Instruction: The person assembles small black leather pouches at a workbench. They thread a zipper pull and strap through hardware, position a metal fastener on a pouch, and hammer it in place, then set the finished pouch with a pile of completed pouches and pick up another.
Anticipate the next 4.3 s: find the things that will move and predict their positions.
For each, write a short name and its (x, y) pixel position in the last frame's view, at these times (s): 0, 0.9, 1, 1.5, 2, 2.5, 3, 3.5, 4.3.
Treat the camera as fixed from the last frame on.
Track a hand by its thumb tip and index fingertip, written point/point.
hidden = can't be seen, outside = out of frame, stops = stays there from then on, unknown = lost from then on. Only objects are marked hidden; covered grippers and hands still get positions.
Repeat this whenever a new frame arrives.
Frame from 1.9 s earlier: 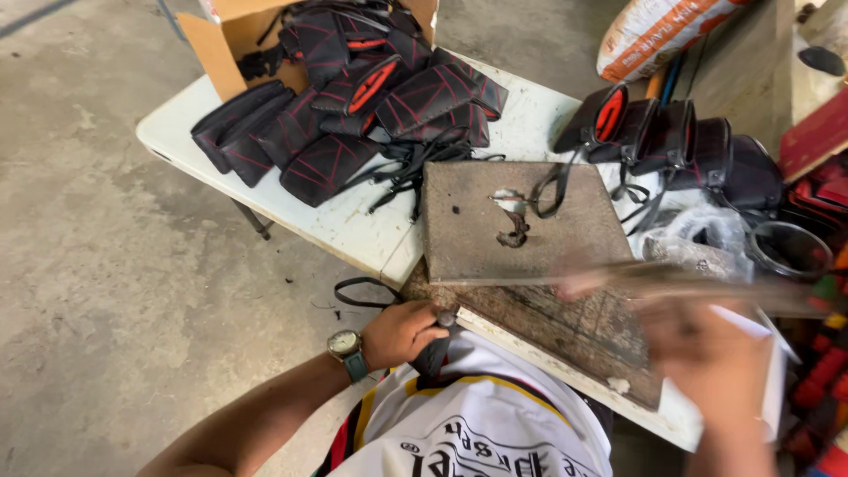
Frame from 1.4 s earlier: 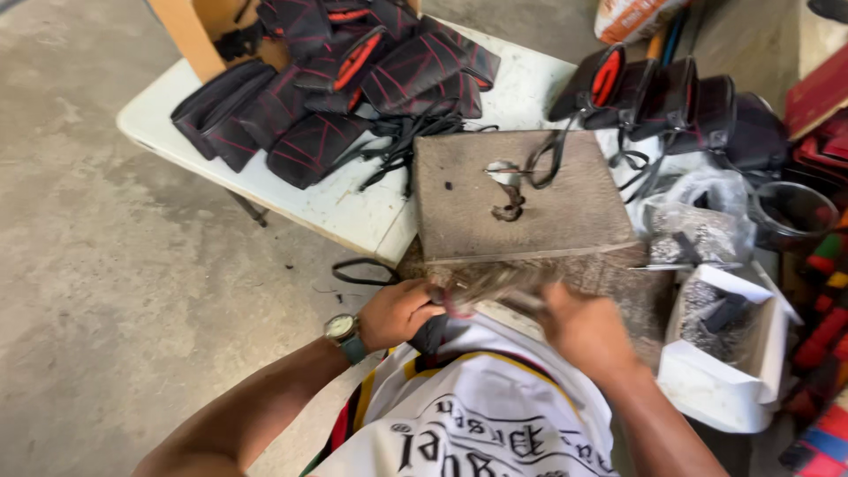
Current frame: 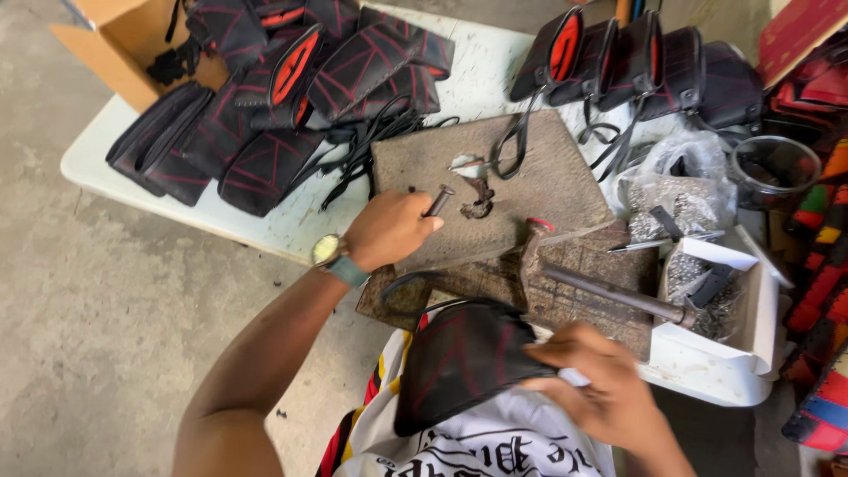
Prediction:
black pouch with wrist strap: (464, 360) (537, 222) (525, 218) (507, 198) (460, 198) (463, 210) (504, 252) (590, 79) (502, 62)
metal rivet setter rod: (439, 201) hidden hidden hidden hidden hidden hidden (470, 206) (467, 213)
left hand: (437, 226)/(419, 223) (479, 192)/(488, 157) (481, 197)/(481, 153) (455, 190)/(443, 154) (421, 195)/(402, 162) (425, 199)/(407, 162) (464, 226)/(459, 183) (457, 217)/(457, 213) (470, 226)/(473, 228)
right hand: (525, 391)/(527, 355) (566, 286)/(581, 257) (554, 301)/(600, 249) (655, 203)/(642, 195) (707, 205)/(693, 200) (667, 262)/(679, 218) (562, 323)/(565, 302) (654, 171)/(647, 173) (503, 92)/(516, 96)

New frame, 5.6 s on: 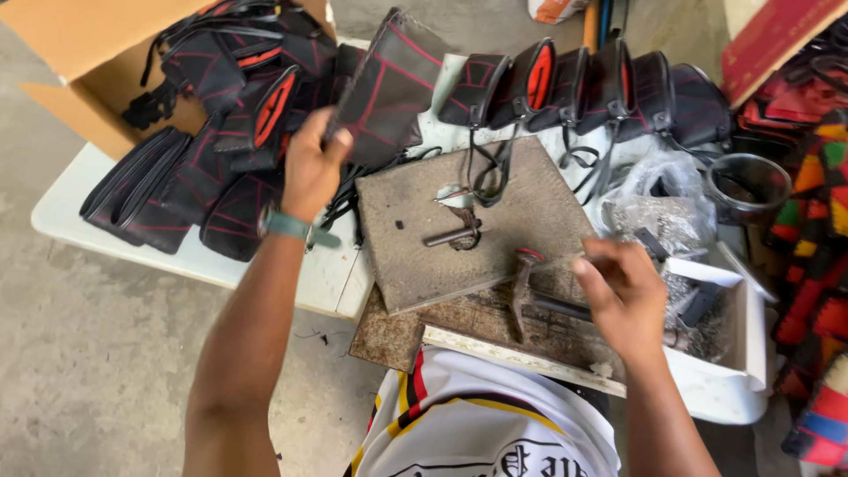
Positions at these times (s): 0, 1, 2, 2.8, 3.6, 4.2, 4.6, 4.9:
black pouch with red stitching: (388, 93) (532, 291) (553, 369) (512, 240) (543, 244) (547, 237) (532, 237) (530, 240)
clear ballpoint pen: hidden (637, 267) (637, 267) (637, 267) (637, 267) (637, 267) (619, 263) (698, 201)
small black leather tab: (651, 244) (651, 244) (651, 244) (639, 234) (601, 279) (537, 249) (523, 251) (520, 245)
left hand: (353, 127)/(349, 109) (549, 325)/(566, 261) (541, 374)/(518, 362) (499, 243)/(513, 229) (521, 246)/(525, 244) (539, 242)/(543, 235) (521, 235)/(516, 244) (520, 237)/(514, 244)
right hand: (578, 265)/(586, 247) (529, 311)/(527, 298) (578, 339)/(584, 300) (637, 244)/(643, 229) (620, 270)/(623, 259) (643, 245)/(641, 231) (629, 254)/(618, 245) (666, 218)/(663, 210)

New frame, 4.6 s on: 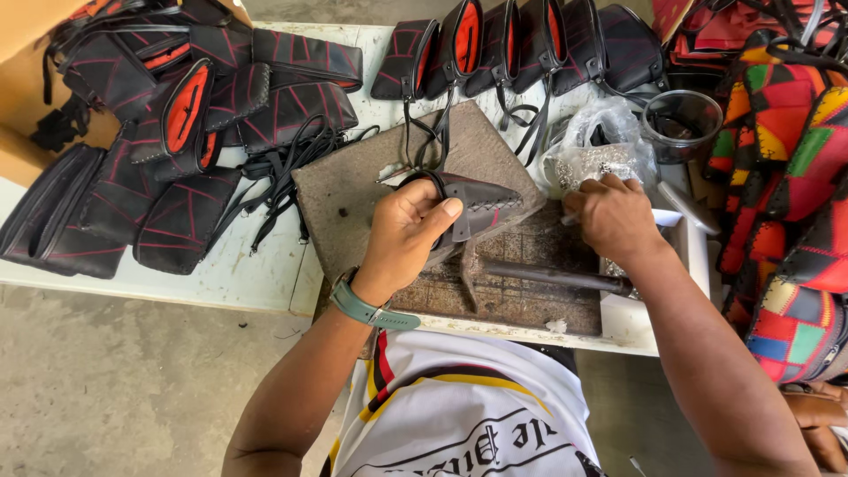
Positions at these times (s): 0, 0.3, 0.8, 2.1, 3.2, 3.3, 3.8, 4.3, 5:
black pouch with red stitching: (468, 205) (467, 209) (458, 220) (457, 220) (437, 206) (435, 206) (446, 210) stops
clear ballpoint pen: (571, 217) (626, 145) (533, 265) hidden (585, 257) (581, 263) (590, 293) (612, 302) (614, 294)
small black leather tab: (460, 221) (457, 215) (496, 224) (439, 216) (468, 223) (471, 225) (499, 235) (506, 237) (509, 237)
left hand: (456, 205)/(453, 215) (455, 207)/(452, 215) (443, 217)/(436, 239) (444, 230)/(445, 222) (468, 236)/(464, 229) (470, 240)/(466, 233) (489, 250)/(480, 241) (499, 255)/(490, 246) (495, 254)/(488, 241)
right hand: (579, 208)/(568, 200) (598, 167)/(595, 159) (496, 252)/(497, 259) outside (503, 235)/(510, 225) (500, 237)/(508, 228) (512, 246)/(526, 242) (523, 253)/(538, 247) (524, 249)/(543, 247)

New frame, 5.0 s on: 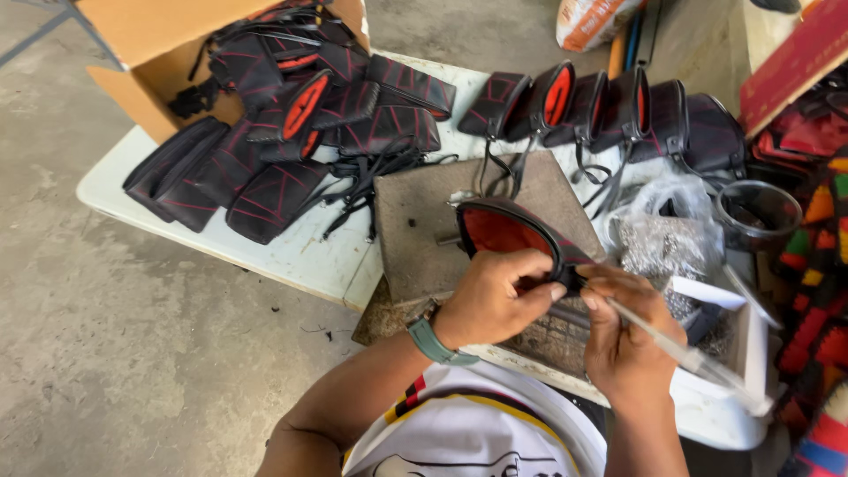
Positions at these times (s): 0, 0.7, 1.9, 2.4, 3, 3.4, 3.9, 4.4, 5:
black pouch with red stitching: (521, 238) (526, 242) (539, 242) (543, 226) (522, 214) (528, 223) (522, 238) (523, 253) (517, 386)
clear ballpoint pen: (676, 348) (605, 371) (610, 368) (720, 308) (706, 215) (678, 220) (676, 229) stops
small black leather tab: (572, 277) hidden hidden hidden hidden hidden (658, 206) stops
left hand: (558, 288)/(552, 276) (543, 264)/(530, 261) (551, 266)/(540, 262) (554, 260)/(551, 250) (516, 239)/(514, 231) (505, 241)/(517, 222) (515, 251)/(521, 236) (503, 255)/(519, 243) (470, 294)/(481, 291)
right hand: (589, 290)/(608, 291) (558, 311)/(558, 306) (559, 305)/(573, 299) (616, 295)/(616, 285) (650, 255)/(664, 266) (669, 249)/(692, 244) (622, 260)/(629, 237) (556, 325)/(569, 286) (535, 451)/(533, 411)

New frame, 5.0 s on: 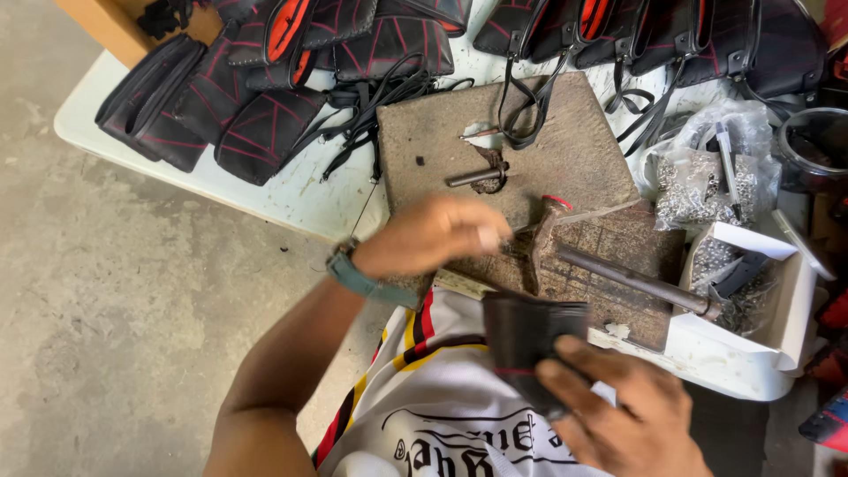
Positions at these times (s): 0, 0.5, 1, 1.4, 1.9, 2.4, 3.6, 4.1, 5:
black pouch with red stitching: (533, 342) (457, 344) (428, 333) (424, 333) (430, 328) (433, 327) (438, 326) (440, 323) (432, 329)
worn square punching board: (504, 170) (504, 170) (495, 175) (495, 175) (503, 170) (506, 167) (525, 206) stops
left hand: (485, 243)/(496, 237) (437, 131)/(428, 98) (419, 162)/(408, 133) (420, 153)/(411, 126) (459, 132)/(452, 102) (463, 126)/(469, 128) (471, 118)/(471, 123) (485, 106)/(482, 109) (545, 243)/(536, 226)
right hand: (548, 406)/(550, 370) (478, 394)/(504, 358) (446, 379)/(468, 343) (441, 372)/(460, 336) (446, 366)/(465, 323) (445, 367)/(465, 325) (457, 352)/(478, 313) (460, 358)/(482, 317) (446, 363)/(464, 322)

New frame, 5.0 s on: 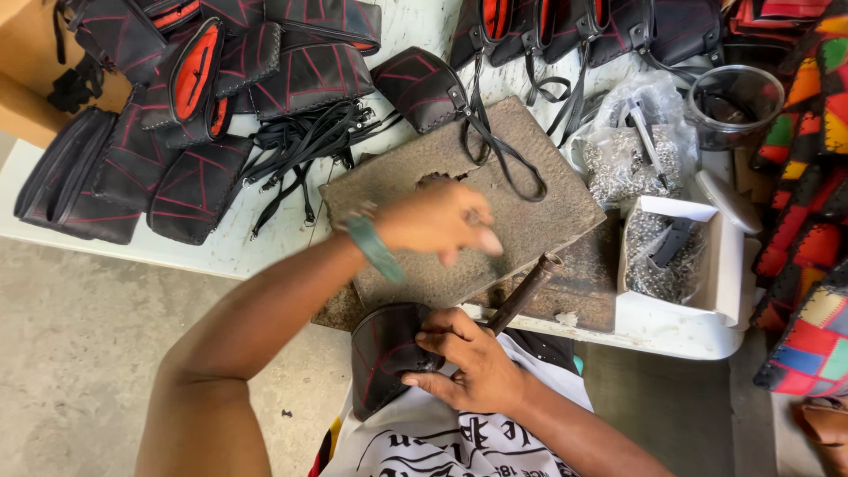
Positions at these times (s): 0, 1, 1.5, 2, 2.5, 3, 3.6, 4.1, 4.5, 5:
hammer with red-tipped head: (518, 297) (523, 193) (499, 177) stops
black pouch with wrist strap: (420, 87) (420, 87) (431, 39) (432, 5) (419, 72) hidden hidden hidden hidden hidden
black pouch with red stitching: (391, 355) (391, 354) (393, 341) (400, 327) (428, 363) (427, 372) (372, 347) (371, 344) (374, 351) (370, 352)
worn square punching board: (464, 212) (464, 212) (464, 212) (464, 212) (460, 205) (459, 200) (461, 207) (459, 195) (454, 212) (459, 209)
thin metal hole punch: hidden hidden hidden hidden (403, 209) hidden hidden (367, 134) (368, 175) (344, 173)
left hand: (487, 248)/(480, 230) (547, 122)/(513, 143) (443, 115)/(448, 88) (438, 87)/(445, 58) (414, 227)/(401, 191) (386, 283)/(370, 217) (382, 287)/(368, 228) (362, 135)/(367, 118) (366, 178)/(361, 164) (340, 190)/(338, 172)
right hand: (410, 386)/(421, 343) (413, 380)/(426, 335) (415, 367)/(421, 322) (414, 363)/(421, 318) (470, 397)/(491, 356) (475, 401)/(500, 360) (403, 384)/(390, 354) (418, 388)/(397, 345) (407, 396)/(396, 365) (397, 395)/(395, 353)

